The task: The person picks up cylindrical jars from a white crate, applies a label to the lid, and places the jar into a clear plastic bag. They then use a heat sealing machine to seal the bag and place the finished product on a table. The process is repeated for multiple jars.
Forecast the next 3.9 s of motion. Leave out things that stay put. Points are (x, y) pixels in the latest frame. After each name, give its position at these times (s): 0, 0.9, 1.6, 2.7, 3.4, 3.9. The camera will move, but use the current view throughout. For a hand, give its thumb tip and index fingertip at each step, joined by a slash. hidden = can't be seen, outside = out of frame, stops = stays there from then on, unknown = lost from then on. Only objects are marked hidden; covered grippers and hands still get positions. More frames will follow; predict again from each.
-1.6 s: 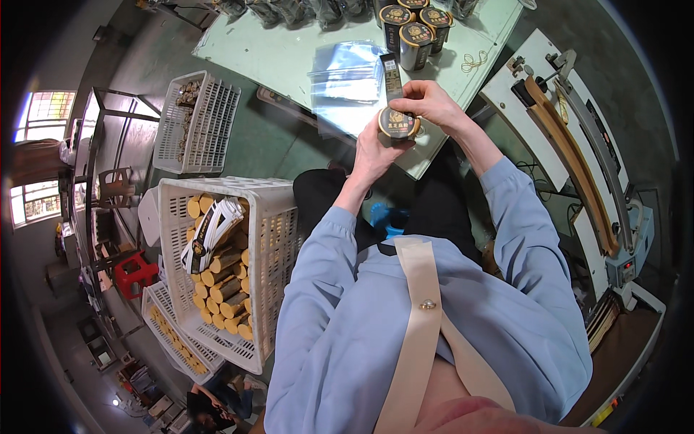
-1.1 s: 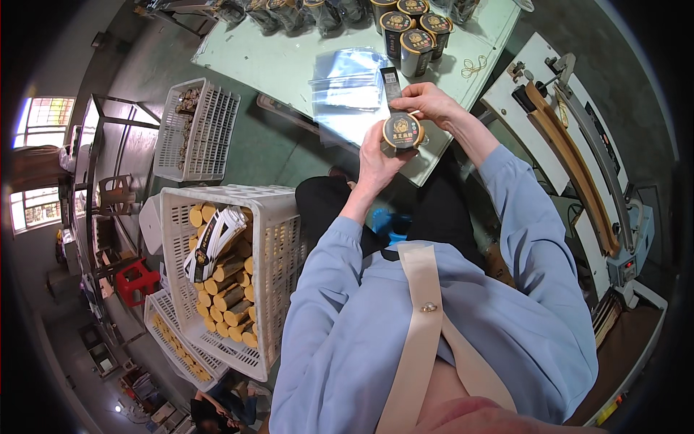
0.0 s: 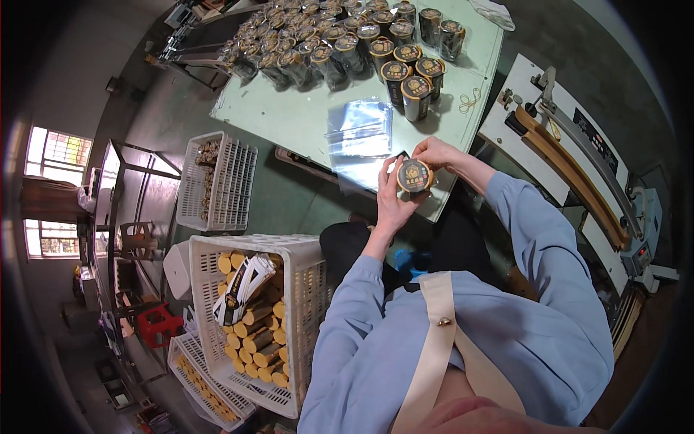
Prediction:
jar with black label on its lid: (413, 177) (433, 126) (439, 106) stops
jar with plain gold lid: hidden hidden (261, 308) (255, 310) (255, 324) (378, 190)
left hand: (425, 195)/(401, 159) (441, 148)/(422, 136) (357, 183)/(339, 171) (262, 300)/(245, 312) (262, 324)/(240, 327) (385, 204)/(357, 176)
right hand: (409, 162)/(413, 163) (447, 173)/(450, 160) (455, 188)/(455, 176) (418, 216)/(415, 213) (422, 221)/(419, 218) (424, 238)/(423, 236)

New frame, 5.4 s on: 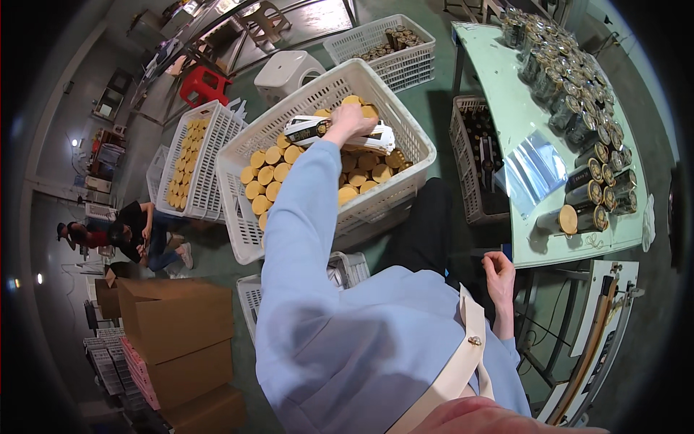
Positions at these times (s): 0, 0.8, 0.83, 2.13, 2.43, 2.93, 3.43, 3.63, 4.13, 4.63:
left hand: (376, 120)/(359, 115) (382, 128)/(381, 120) (383, 128)/(382, 120) (387, 129)/(384, 118) (378, 136)/(378, 126) (378, 156)/(378, 125) (364, 142)/(366, 108) stops

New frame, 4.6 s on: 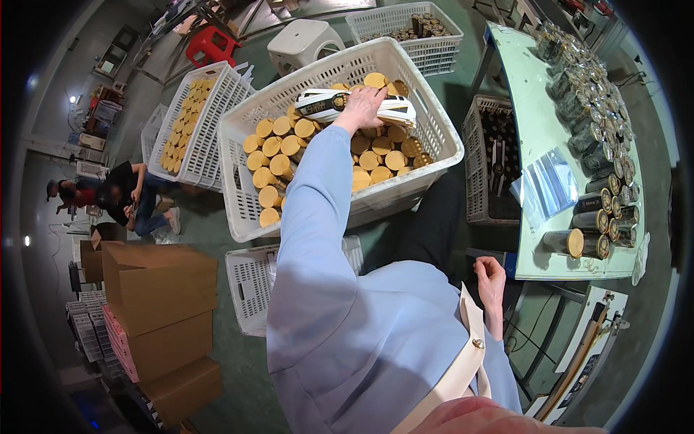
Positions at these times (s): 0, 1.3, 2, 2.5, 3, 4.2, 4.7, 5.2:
stack of label sheets: (355, 106) (354, 99) (354, 86) (292, 48) (191, 108) (244, 140) (247, 130) (248, 130)
left hand: (380, 121)/(386, 90) (380, 94)/(388, 81) (367, 92)/(372, 74) (300, 46)/(287, 32) (211, 92)/(208, 83) (259, 144)/(250, 113) (262, 140)/(257, 108) (263, 133)/(256, 114)
right hand: (479, 263)/(478, 262) (475, 263)/(475, 263) (473, 263)/(472, 262) (472, 261)/(471, 260) (458, 256)/(457, 257) (457, 264)/(459, 263) stops

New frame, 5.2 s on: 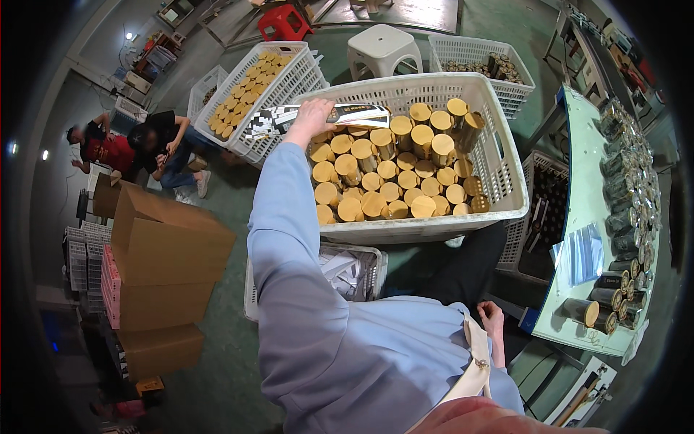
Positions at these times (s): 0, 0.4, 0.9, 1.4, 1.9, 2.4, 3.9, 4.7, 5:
black and gold label: hidden hidden (376, 103) (534, 267) (526, 293) (493, 284) (481, 276) (489, 279) (491, 281)
white label backing sheet: hidden hidden (377, 110) (530, 267) (523, 295) (492, 289) (480, 281) (486, 284) (488, 285)
left hand: (334, 127)/(331, 105) (330, 123)/(322, 110) (352, 92)/(358, 89) (521, 242)/(529, 228) (507, 312)/(502, 319) (517, 309)/(514, 317) (510, 305)/(503, 317) (503, 315)/(500, 323) (497, 316)/(495, 321)
right hand: (480, 309)/(480, 308) (479, 307)/(480, 306) (490, 298)/(489, 298) (538, 284)/(532, 279) (537, 302)/(551, 292) (520, 318)/(521, 313) (511, 313)/(510, 309) (513, 315)/(508, 315) (507, 316)/(503, 313)

